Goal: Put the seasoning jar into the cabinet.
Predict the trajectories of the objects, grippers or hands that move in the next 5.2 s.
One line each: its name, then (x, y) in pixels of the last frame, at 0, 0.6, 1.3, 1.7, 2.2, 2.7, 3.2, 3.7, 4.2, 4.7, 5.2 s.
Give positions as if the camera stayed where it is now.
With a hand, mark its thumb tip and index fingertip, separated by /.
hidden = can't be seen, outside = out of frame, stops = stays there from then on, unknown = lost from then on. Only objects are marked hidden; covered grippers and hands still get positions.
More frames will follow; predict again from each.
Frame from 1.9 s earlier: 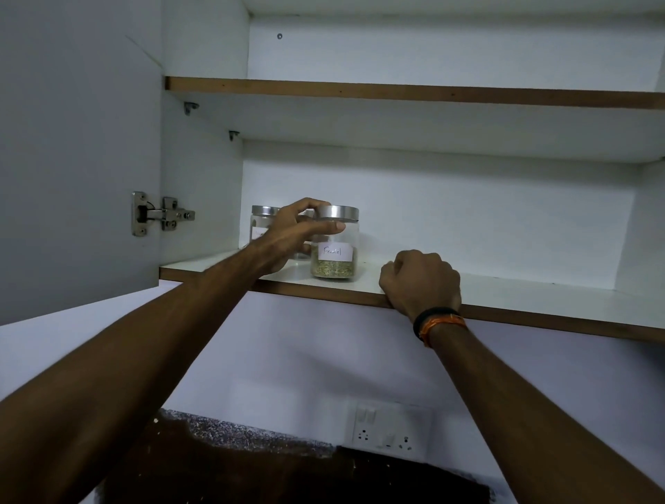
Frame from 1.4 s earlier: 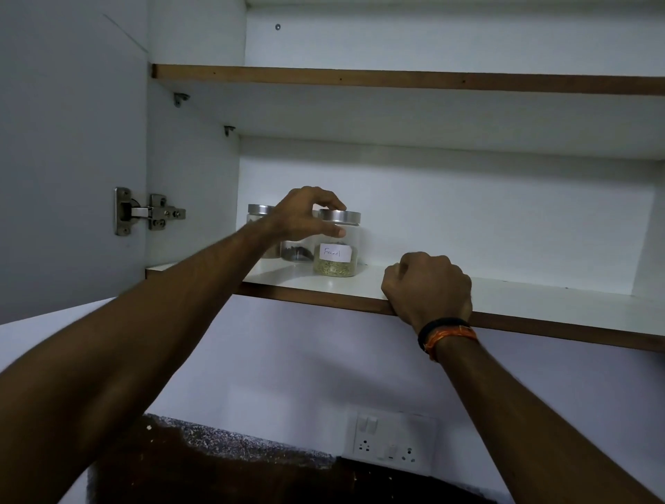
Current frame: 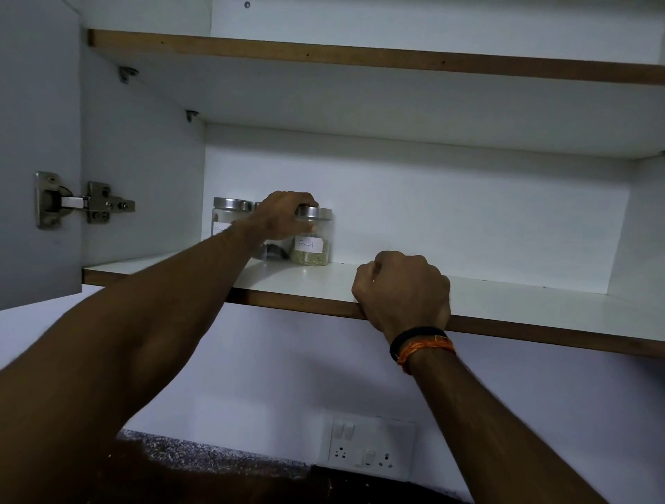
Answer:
left hand: (315, 229)/(311, 213) (325, 248)/(319, 222) (287, 350)/(287, 315) outside outside outside outside outside outside outside outside/(345, 428)
right hand: (376, 261)/(382, 281) (376, 267)/(383, 287) (313, 364)/(324, 312) outside outside outside outside outside outside outside (400, 407)/(387, 375)

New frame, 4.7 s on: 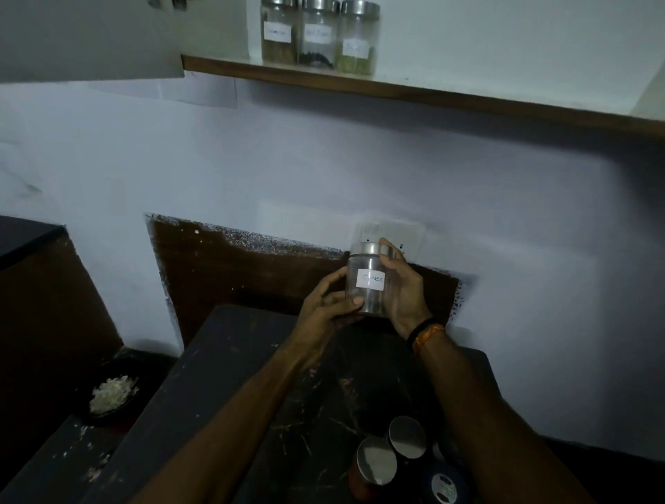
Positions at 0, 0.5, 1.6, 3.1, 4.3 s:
glass jar of cloves: (369, 280) (420, 174) (451, 34) (401, 42) (398, 47)
left hand: (360, 304)/(351, 272) (405, 204)/(392, 162) (459, 0)/outside (408, 20)/outside (405, 28)/(401, 9)
right hand: (380, 258)/(377, 245) (432, 139)/(424, 135) outside (458, 53)/(460, 63) (458, 52)/(458, 63)

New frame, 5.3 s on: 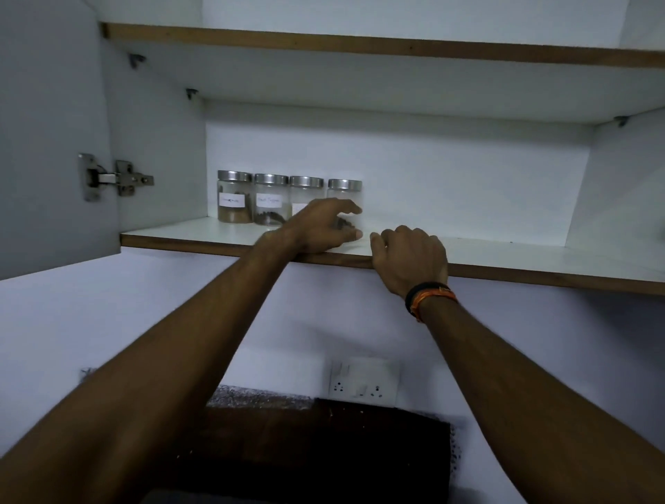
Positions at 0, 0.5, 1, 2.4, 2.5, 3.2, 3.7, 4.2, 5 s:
glass jar of red chilli powder: hidden hidden outside outside outside outside outside outside (407, 329)
left hand: (360, 232)/(359, 211) (364, 326)/(371, 287) outside/(365, 468) outside outside outside outside outside (411, 373)/(383, 305)
right hand: (381, 231)/(391, 253) (364, 341)/(374, 298) outside/(373, 480) outside outside outside outside (389, 501)/(389, 463) (411, 285)/(416, 266)

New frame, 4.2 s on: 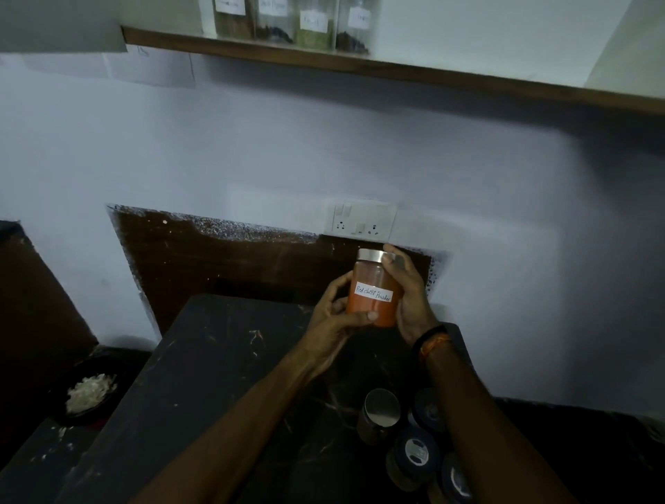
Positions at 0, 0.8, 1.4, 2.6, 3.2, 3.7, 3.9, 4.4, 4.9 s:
glass jar of red chilli powder: (375, 288) (418, 115) (450, 15) (415, 23) (404, 23) stops
left hand: (375, 318)/(361, 274) (416, 153)/(398, 103) (403, 17)/(417, 7) (404, 71)/(397, 54) (404, 71)/(397, 54) (403, 71)/(396, 54) (403, 71)/(395, 55) (405, 68)/(397, 52) (397, 113)/(411, 61)
right hand: (384, 262)/(385, 249) (428, 74)/(434, 64) outside outside outside outside outside (422, 5)/(425, 0) (443, 77)/(443, 59)

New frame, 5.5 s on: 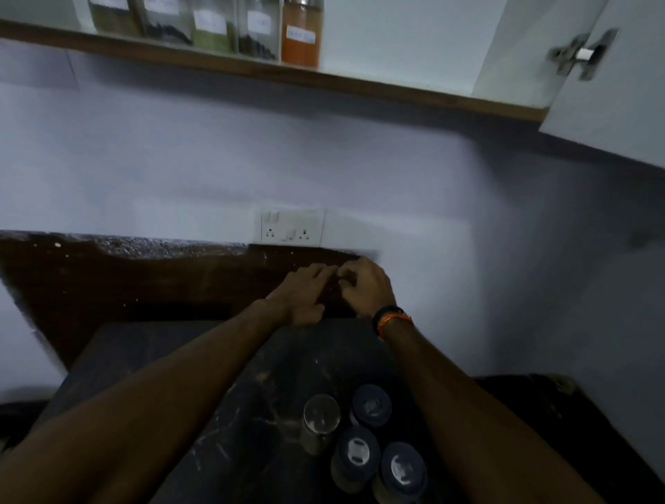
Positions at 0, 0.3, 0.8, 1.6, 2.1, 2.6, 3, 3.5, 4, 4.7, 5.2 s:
glass jar of cinnamon: (319, 424) (319, 424) (314, 427) (290, 400) (291, 364) (305, 313) (321, 239) (344, 118) (367, 34) (390, 14) (364, 38)
left hand: (326, 309)/(333, 266) (320, 383)/(321, 340) (302, 434)/(303, 395) (251, 398)/(272, 412) (271, 372)/(284, 367) (309, 341)/(300, 307) (324, 270)/(310, 234) (345, 162)/(331, 122) (368, 88)/(351, 48) (339, 85)/(331, 72) (343, 88)/(338, 73)
right hand: (347, 285)/(339, 280) (332, 362)/(331, 358) (304, 434)/(320, 397) (294, 406)/(295, 359) (305, 352)/(304, 324) (321, 286)/(317, 273) (338, 210)/(330, 201) (365, 77)/(366, 59) outside outside (364, 12)/(376, 3)

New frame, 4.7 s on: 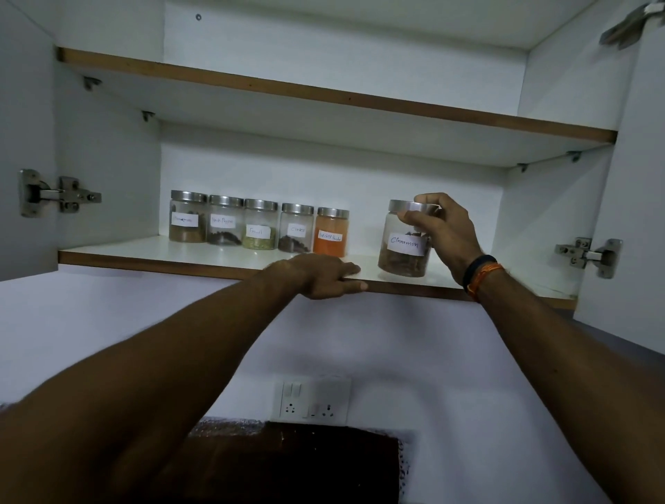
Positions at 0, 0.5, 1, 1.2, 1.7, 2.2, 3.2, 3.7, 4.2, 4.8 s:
glass jar of cinnamon: (406, 239) (384, 243) (371, 238) (367, 237) (364, 236) (365, 237) (365, 237) (365, 237) hidden hidden
left hand: (364, 283)/(356, 266) (367, 285)/(361, 267) (367, 284)/(363, 265) (367, 284)/(363, 265) (367, 283)/(363, 264) (367, 282)/(362, 265) (366, 328)/(369, 278) outside/(390, 476) outside outside
right hand: (405, 212)/(415, 206) (382, 223)/(391, 215) (370, 220)/(379, 214) (367, 220)/(374, 213) (363, 222)/(371, 212) (368, 212)/(383, 202) (404, 330)/(401, 322) (408, 489)/(402, 476) outside outside

